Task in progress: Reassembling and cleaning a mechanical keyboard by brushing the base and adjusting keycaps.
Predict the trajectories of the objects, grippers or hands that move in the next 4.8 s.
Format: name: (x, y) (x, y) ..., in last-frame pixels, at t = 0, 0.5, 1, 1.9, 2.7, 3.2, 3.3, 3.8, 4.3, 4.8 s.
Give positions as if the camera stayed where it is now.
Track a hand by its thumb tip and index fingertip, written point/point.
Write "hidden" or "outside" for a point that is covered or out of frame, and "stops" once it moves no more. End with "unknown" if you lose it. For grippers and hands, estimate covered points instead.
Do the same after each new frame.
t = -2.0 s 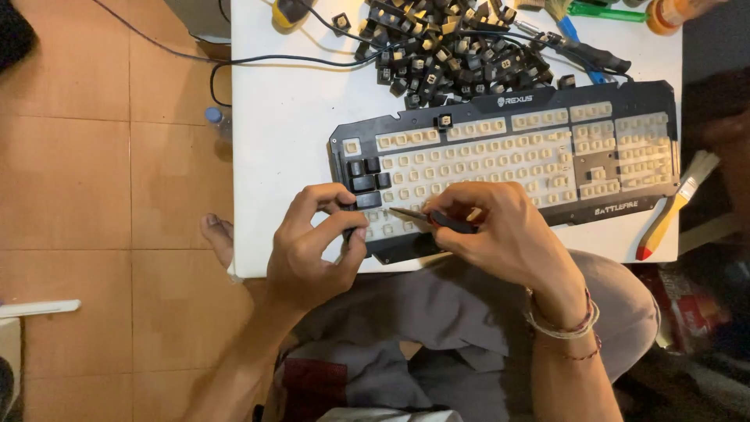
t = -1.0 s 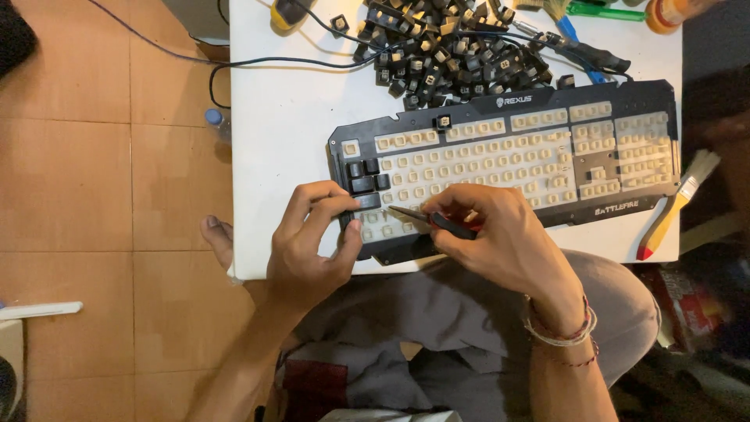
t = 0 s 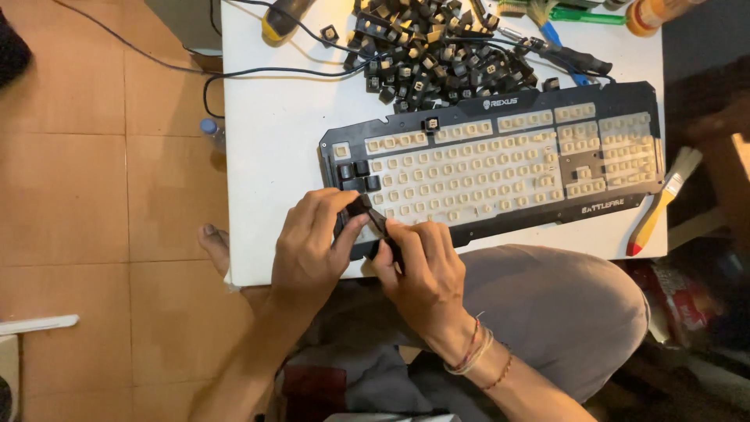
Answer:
red-handled pliers: (388, 238) (416, 229) (419, 217) (424, 182) (380, 199) (399, 210) (400, 212) (381, 215) (381, 214) (413, 175)
wide black keycap: (357, 205) (362, 191) hidden hidden (366, 97) stops
small black keycap: (373, 183) (373, 183) (373, 183) (373, 183) (373, 183) (373, 183) (373, 183) (364, 179) (355, 176) (370, 118)
left hand: (370, 213)/(359, 192) (382, 197)/(362, 177) (378, 194)/(376, 166) (395, 140)/(375, 82) (379, 158)/(373, 149) (353, 179)/(351, 144) (356, 192)/(354, 149) (362, 187)/(371, 159) (368, 183)/(369, 162) (384, 130)/(388, 88)
right hand: (387, 237)/(388, 229) (405, 230)/(410, 215) (416, 220)/(416, 206) (420, 180)/(422, 167) (379, 198)/(380, 192) (394, 215)/(397, 199) (397, 219)/(398, 199) (377, 223)/(383, 205) (380, 220)/(380, 212) (406, 177)/(408, 166)

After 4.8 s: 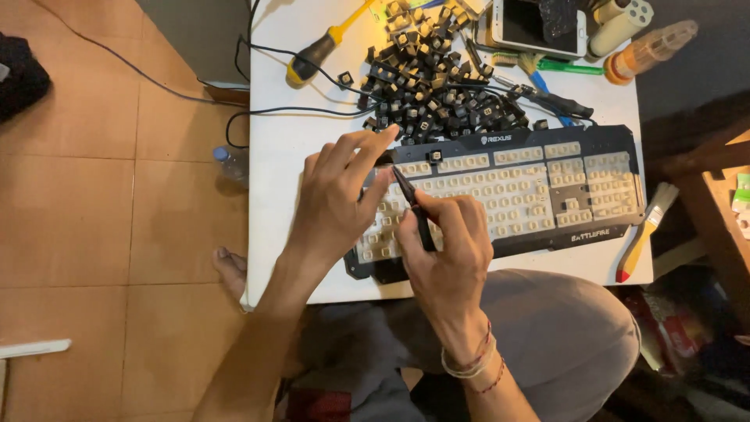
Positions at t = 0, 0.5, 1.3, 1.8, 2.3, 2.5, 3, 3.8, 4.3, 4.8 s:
red-handled pliers: (416, 207) (391, 226) (459, 194) (385, 190) (312, 189) (305, 207) (298, 215) stops
left hand: (393, 167)/(399, 130) (367, 192)/(369, 179) (419, 149)/(407, 102) (339, 161)/(350, 142) (295, 214)/(299, 204) (298, 241)/(281, 198) unknown
right hand: (412, 210)/(414, 200) (387, 224)/(389, 220) (453, 197)/(458, 189) (391, 206)/(387, 184) (309, 220)/(326, 211) (363, 271)/(368, 216) outside outside outside (600, 155)/(599, 141)

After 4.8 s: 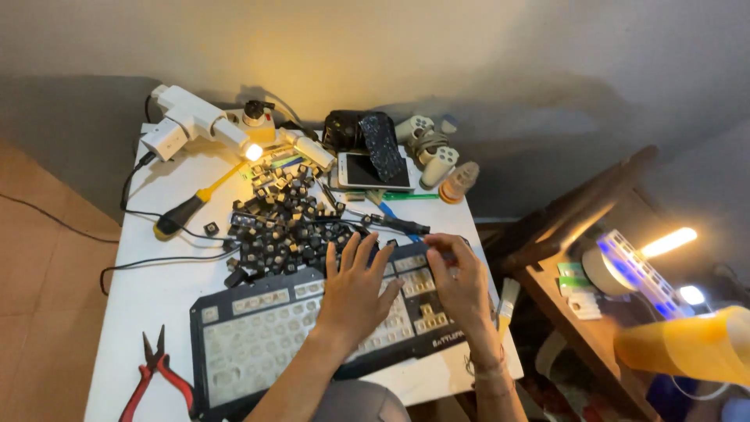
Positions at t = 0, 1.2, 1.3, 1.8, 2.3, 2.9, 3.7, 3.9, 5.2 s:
black-handled screwdriver: (396, 224) (436, 169) (436, 172) (468, 192) (455, 197) (498, 245) (471, 276) (466, 276) (453, 274)
left hand: (399, 280)/(389, 247) (406, 258)/(386, 231) (406, 262)/(387, 235) (414, 269)/(396, 245) (413, 270)/(397, 241) (423, 314)/(414, 254) (429, 324)/(418, 257) stops
right hand: (428, 251)/(425, 240) (467, 169)/(451, 178) (471, 168)/(468, 169) (506, 171)/(499, 175) (487, 171)/(481, 180) (514, 237)/(548, 236) (525, 263)/(494, 285) (525, 266)/(494, 286) (449, 274)/(453, 278)

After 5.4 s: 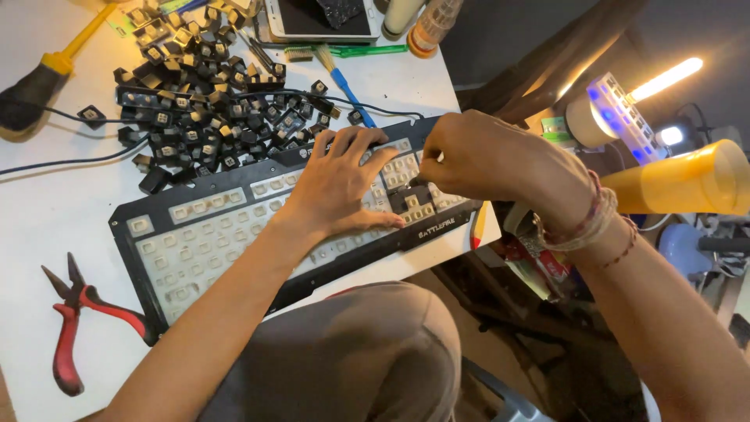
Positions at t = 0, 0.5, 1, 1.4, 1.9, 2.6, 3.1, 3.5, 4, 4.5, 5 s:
black-handled screwdriver: (422, 179) (413, 183) (418, 185) (422, 186) (427, 189) hidden hidden (464, 176) (475, 165) (442, 80) (453, 69)
yellow paintbrush with red tip: (478, 225) (478, 225) (478, 225) (478, 225) (478, 225) (478, 225) (478, 225) (478, 225) (478, 225) (478, 225) (498, 182)
left hand: (404, 223)/(394, 151) (401, 221)/(392, 153) (404, 219)/(390, 153) (405, 218)/(392, 153) (406, 220)/(392, 154) (409, 221)/(393, 153) (407, 219)/(396, 152) (401, 192)/(406, 161) (394, 152)/(393, 154) (373, 92)/(368, 92) (379, 149)/(393, 128)
right hand: (425, 162)/(444, 182) (418, 172)/(448, 197) (415, 173)/(416, 179) (427, 184)/(443, 195) (423, 180)/(440, 189) (406, 174)/(433, 183) (433, 185)/(452, 203) (484, 183)/(468, 175) (470, 183)/(471, 166) (425, 90)/(431, 85) (480, 177)/(502, 163)

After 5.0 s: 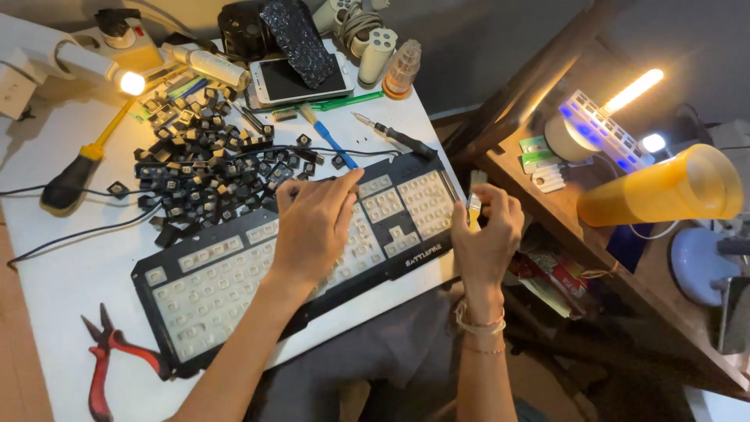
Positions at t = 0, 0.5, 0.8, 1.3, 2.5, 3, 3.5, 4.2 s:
black Rexus keyboard: (302, 256) (302, 256) (302, 256) (302, 256) (340, 215) (337, 225) (326, 258) (297, 269)
yellow paintbrush with red tip: (475, 207) (495, 217) (480, 219) (426, 260) (351, 293) (367, 302) (381, 336) (411, 299)
left hand: (353, 193)/(364, 175) (370, 293)/(365, 271) (376, 270)/(380, 264) (379, 268)/(375, 255) (211, 242)/(161, 237) (170, 258)/(185, 258) (127, 338)/(172, 304) (29, 385)/(76, 331)
right hand: (457, 204)/(474, 190) (477, 242)/(493, 222) (488, 241)/(484, 222) (434, 270)/(441, 255) (397, 261)/(381, 260) (411, 265)/(388, 273) (429, 291)/(408, 309) (458, 255)/(440, 231)

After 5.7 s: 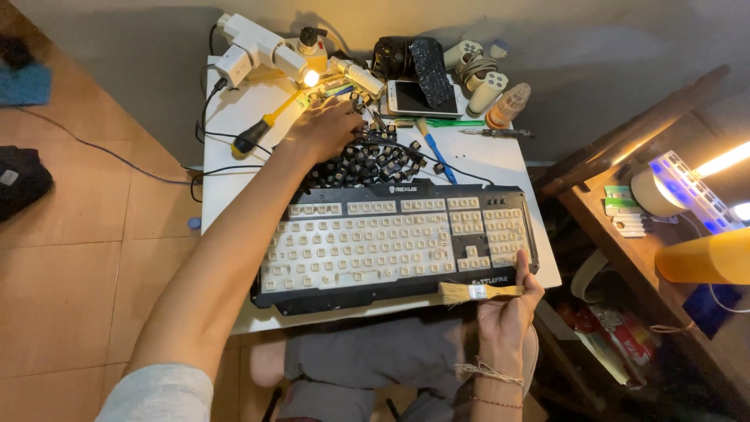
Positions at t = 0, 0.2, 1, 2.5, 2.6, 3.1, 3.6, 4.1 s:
black Rexus keyboard: (394, 246) (394, 246) (397, 248) (405, 263) (410, 267) (417, 287) (415, 299) (409, 316)
yellow paintbrush with red tip: (486, 292) (486, 290) (487, 291) (498, 308) (503, 316) (509, 342) (510, 357) (512, 369)
black keyboard cable: (381, 141) (380, 138) (380, 142) (398, 152) (399, 180) (398, 218) (395, 221) (392, 263)
left hand: (353, 133)/(354, 129) (355, 128)/(354, 128) (354, 136)/(345, 133) (372, 159)/(370, 158) (380, 171)/(379, 176) (349, 212)/(358, 209) (343, 225)/(345, 206) (342, 294)/(341, 262)
right hand: (535, 280)/(529, 258) (535, 278)/(530, 257) (535, 279)/(529, 257) (550, 297)/(542, 282) (556, 302)/(549, 278) (564, 330)/(557, 304) (566, 349)/(558, 323) (570, 359)/(560, 330)

